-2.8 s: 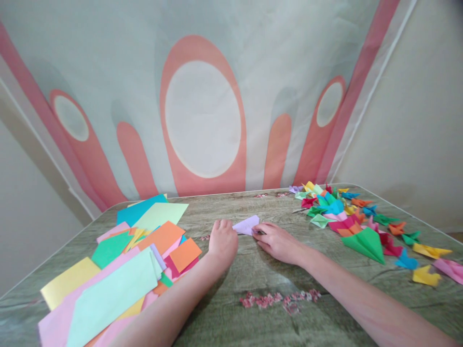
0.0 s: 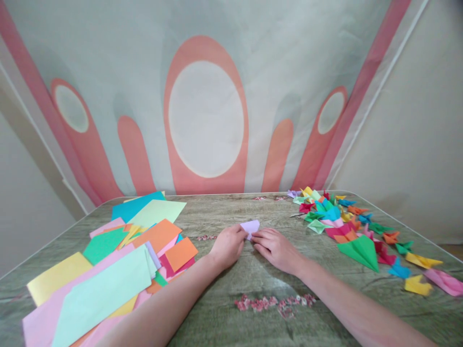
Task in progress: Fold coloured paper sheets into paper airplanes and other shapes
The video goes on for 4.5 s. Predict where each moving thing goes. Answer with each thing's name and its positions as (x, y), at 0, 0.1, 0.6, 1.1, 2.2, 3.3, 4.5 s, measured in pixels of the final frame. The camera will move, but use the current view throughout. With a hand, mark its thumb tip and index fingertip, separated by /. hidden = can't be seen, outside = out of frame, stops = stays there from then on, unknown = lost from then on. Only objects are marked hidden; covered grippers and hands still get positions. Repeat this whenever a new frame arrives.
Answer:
left hand: (244, 239)/(249, 238) (242, 235)/(249, 232) (242, 233)/(245, 232) (247, 239)/(248, 236) (251, 238)/(245, 240) (247, 235)/(247, 236) (247, 250)/(247, 249)

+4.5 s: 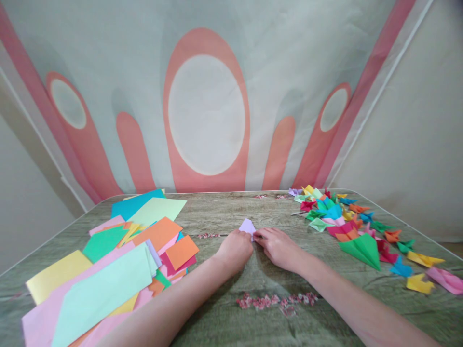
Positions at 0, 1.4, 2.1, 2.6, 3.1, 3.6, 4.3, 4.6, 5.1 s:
left hand: (248, 249)/(248, 248) (245, 245)/(246, 247) (249, 241)/(246, 243) (253, 240)/(251, 241) (251, 234)/(251, 236) stops
right hand: (262, 245)/(252, 242) (258, 242)/(254, 241) (258, 241)/(256, 241) (259, 238)/(258, 240) (259, 235)/(259, 238) stops

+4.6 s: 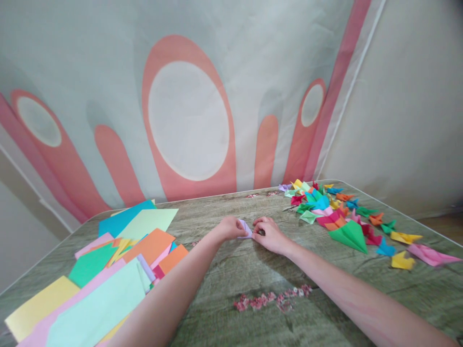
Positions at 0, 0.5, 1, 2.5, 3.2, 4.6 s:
left hand: (247, 235)/(242, 237) (246, 235)/(243, 236) (246, 235)/(243, 235) (254, 254)/(251, 237) (243, 252)/(237, 240) (244, 247)/(245, 237)

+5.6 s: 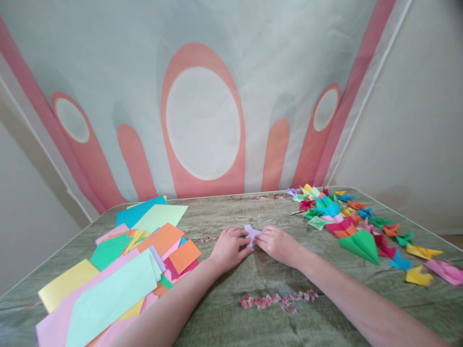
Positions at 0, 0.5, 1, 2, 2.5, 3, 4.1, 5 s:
right hand: (258, 245)/(257, 245) (256, 246)/(253, 245) (255, 244)/(252, 244) (253, 240)/(253, 245) (254, 239)/(253, 239) stops

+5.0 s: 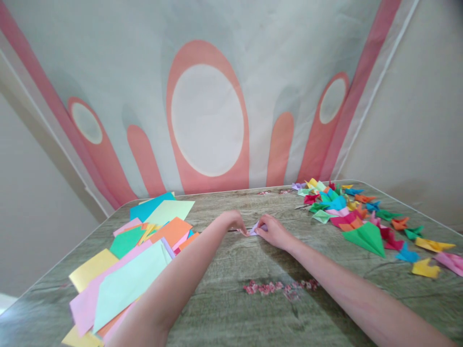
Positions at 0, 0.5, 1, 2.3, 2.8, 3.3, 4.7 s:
left hand: (249, 238)/(244, 232) (250, 235)/(243, 228) (257, 227)/(246, 225) (248, 237)/(238, 234) (252, 233)/(242, 230) unknown
right hand: (258, 229)/(258, 229) (264, 228)/(265, 220) (258, 236)/(247, 234) (275, 232)/(269, 225) (270, 233)/(259, 225) (276, 225)/(269, 218) (259, 237)/(250, 232)

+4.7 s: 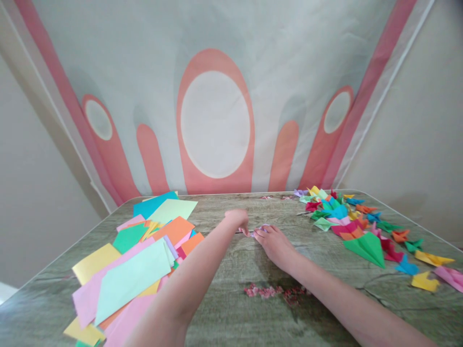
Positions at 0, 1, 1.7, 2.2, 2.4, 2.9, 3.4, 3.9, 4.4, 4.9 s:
lavender folded paper: (260, 232) (262, 215) (263, 214) (264, 214) (265, 213) (269, 214) (265, 218) (264, 217) (265, 221) (266, 228)
left hand: (254, 239)/(247, 233) (258, 227)/(254, 230) (266, 229)/(263, 232) (266, 229)/(263, 235) (267, 228)/(265, 233) (268, 228)/(265, 236) (263, 221)/(261, 226) (263, 220)/(261, 226) (265, 223)/(265, 227) (268, 232)/(270, 224)
right hand: (261, 242)/(252, 237) (265, 224)/(277, 207) (266, 222)/(264, 226) (265, 224)/(266, 229) (267, 221)/(267, 227) (269, 218)/(270, 227) (267, 219)/(264, 226) (267, 220)/(266, 226) (270, 221)/(266, 227) (269, 227)/(265, 235)

